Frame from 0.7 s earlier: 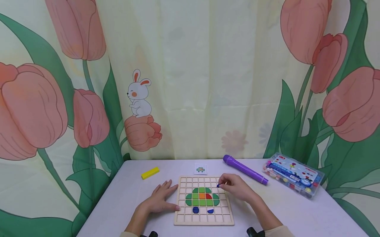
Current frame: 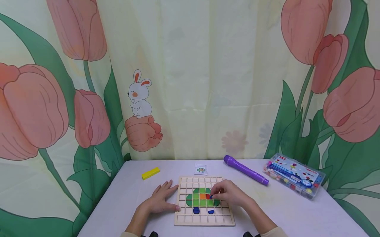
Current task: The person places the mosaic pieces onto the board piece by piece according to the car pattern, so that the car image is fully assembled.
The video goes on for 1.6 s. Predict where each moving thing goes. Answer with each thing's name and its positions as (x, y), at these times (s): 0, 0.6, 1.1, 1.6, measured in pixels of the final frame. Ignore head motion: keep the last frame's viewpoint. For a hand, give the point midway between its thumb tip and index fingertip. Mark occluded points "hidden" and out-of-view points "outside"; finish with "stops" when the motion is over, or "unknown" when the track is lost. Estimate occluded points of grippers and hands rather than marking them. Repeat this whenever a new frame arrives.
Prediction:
blue semicircle mosaic piece: (212, 196) (210, 209) stops
right hand: (214, 198) (211, 209) stops

